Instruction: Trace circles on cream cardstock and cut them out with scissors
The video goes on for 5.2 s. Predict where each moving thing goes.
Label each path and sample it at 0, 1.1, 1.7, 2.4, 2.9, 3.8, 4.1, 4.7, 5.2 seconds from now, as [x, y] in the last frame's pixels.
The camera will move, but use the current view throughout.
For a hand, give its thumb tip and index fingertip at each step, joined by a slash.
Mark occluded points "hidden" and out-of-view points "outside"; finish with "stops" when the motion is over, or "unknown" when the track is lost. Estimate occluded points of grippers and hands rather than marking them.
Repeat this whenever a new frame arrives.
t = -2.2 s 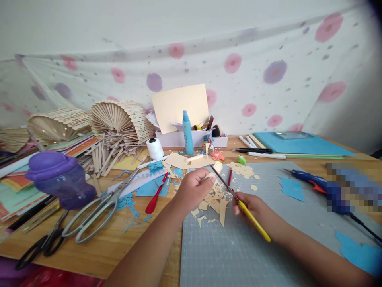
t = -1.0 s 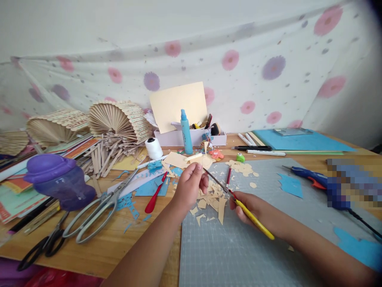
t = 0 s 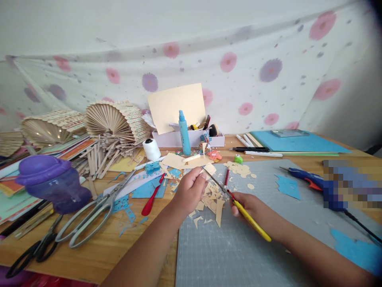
yellow and red handled scissors: [236, 203] [243, 197] [247, 190] [245, 189] [243, 191] [243, 192] [244, 195] [242, 199] [240, 201]
cream cardstock strip: [201, 162] [201, 162] [201, 162] [201, 162] [201, 162] [202, 162] [190, 153] [202, 158] [211, 167]
left hand: [207, 173]/[200, 185] [197, 188]/[192, 193] [201, 195]/[210, 191] [212, 211]/[216, 203] [217, 212]/[219, 206] [199, 169]/[198, 168] [196, 167]/[195, 167] [200, 171]/[196, 165] [203, 178]/[198, 170]
right hand: [227, 211]/[235, 216] [235, 207]/[237, 211] [239, 191]/[238, 200] [237, 193]/[237, 199] [234, 195]/[235, 200] [233, 196]/[241, 203] [235, 201]/[238, 211] [232, 206]/[240, 213] [232, 206]/[235, 214]

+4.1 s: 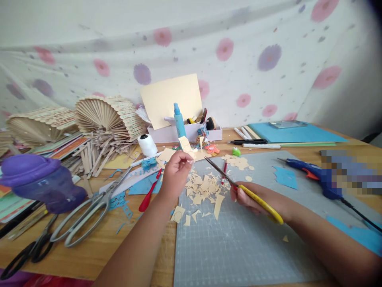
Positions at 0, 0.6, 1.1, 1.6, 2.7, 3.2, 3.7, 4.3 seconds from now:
yellow and red handled scissors: [241, 187] [240, 191] [238, 193] [237, 193] [237, 194] [236, 191] [237, 192] [233, 199]
cream cardstock strip: [186, 147] [198, 151] [208, 160] [207, 161] [208, 160] [199, 155] stops
cream cardstock square with traced circle: hidden hidden hidden hidden hidden [203, 162] [202, 170] [189, 161]
left hand: [192, 161]/[191, 161] [196, 164]/[192, 158] [199, 171]/[194, 164] [199, 171]/[194, 165] [200, 172]/[193, 167] [202, 163]/[201, 163] [207, 169]/[207, 176] [194, 161]/[193, 162]
right hand: [232, 193]/[235, 203] [229, 198]/[237, 205] [229, 199]/[232, 206] [228, 199]/[232, 206] [229, 199]/[238, 208] [225, 197]/[234, 201] [226, 199]/[235, 204] [227, 209]/[236, 208]

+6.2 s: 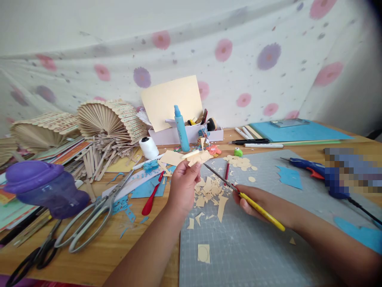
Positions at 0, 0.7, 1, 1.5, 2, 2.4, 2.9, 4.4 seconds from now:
yellow and red handled scissors: [242, 195] [237, 197] [236, 195] [235, 196] [238, 195] [248, 183] [249, 175] [244, 182]
cream cardstock strip: [200, 158] [205, 161] [205, 162] [204, 163] [210, 174] [210, 180] [201, 184] hidden
left hand: [202, 163]/[194, 170] [209, 169]/[204, 175] [208, 169]/[204, 175] [207, 169]/[204, 177] [217, 178]/[209, 186] [211, 181]/[205, 189] [203, 190]/[202, 189] [199, 186]/[201, 187]
right hand: [236, 203]/[239, 207] [225, 201]/[227, 205] [226, 200]/[232, 204] [227, 204]/[231, 206] [228, 200]/[234, 205] [239, 188]/[240, 195] [239, 179]/[241, 185] [233, 185]/[237, 187]

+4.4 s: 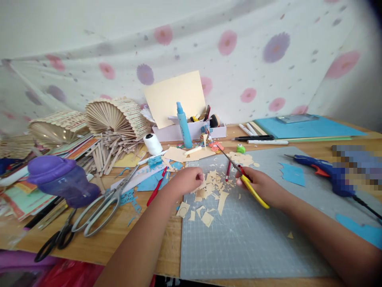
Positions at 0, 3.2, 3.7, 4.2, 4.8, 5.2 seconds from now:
yellow and red handled scissors: [244, 177] [243, 172] [240, 177] [235, 182] [239, 175] [239, 175]
right hand: [233, 180]/[237, 181] [235, 174]/[245, 176] [234, 180]/[244, 180] [232, 185]/[236, 177] [234, 178]/[240, 174] [234, 179]/[240, 178]

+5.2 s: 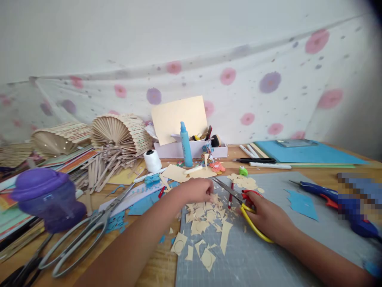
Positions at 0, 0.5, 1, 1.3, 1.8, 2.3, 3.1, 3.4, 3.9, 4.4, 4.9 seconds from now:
yellow and red handled scissors: [244, 204] [251, 205] [271, 182] [271, 182] [264, 188] [252, 203] [256, 210] [256, 213] [256, 211] [259, 212] [260, 210]
left hand: [212, 203]/[211, 196] [209, 188]/[209, 191] [210, 179]/[208, 186] [207, 181]/[212, 183] [214, 203]/[214, 200] [224, 182]/[218, 183] [224, 180]/[218, 181] [226, 181]/[221, 181] [227, 185]/[223, 188] [230, 188]/[222, 190] [225, 182]/[219, 186]
right hand: [238, 208]/[245, 208] [246, 209]/[255, 209] [264, 185]/[273, 187] [266, 185]/[274, 185] [258, 192]/[262, 187] [247, 211]/[254, 204] [247, 215]/[244, 210] [248, 220]/[245, 216] [248, 218]/[249, 214] [254, 222]/[252, 222] [253, 219]/[255, 218]

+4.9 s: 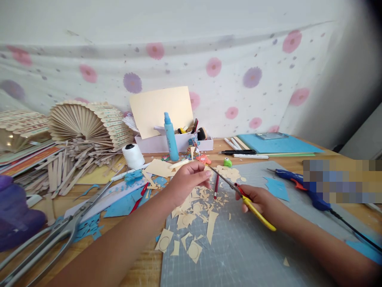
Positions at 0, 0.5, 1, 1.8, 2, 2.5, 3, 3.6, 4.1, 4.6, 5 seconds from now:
right hand: [238, 207]/[239, 205] [241, 211]/[243, 215] [238, 213]/[242, 214] [235, 207]/[241, 207] [233, 208]/[235, 205] [234, 206]/[241, 208] [236, 207]/[243, 208] [238, 210]/[243, 210] [235, 208]/[244, 210] [236, 207]/[242, 209] [241, 208]/[239, 211]

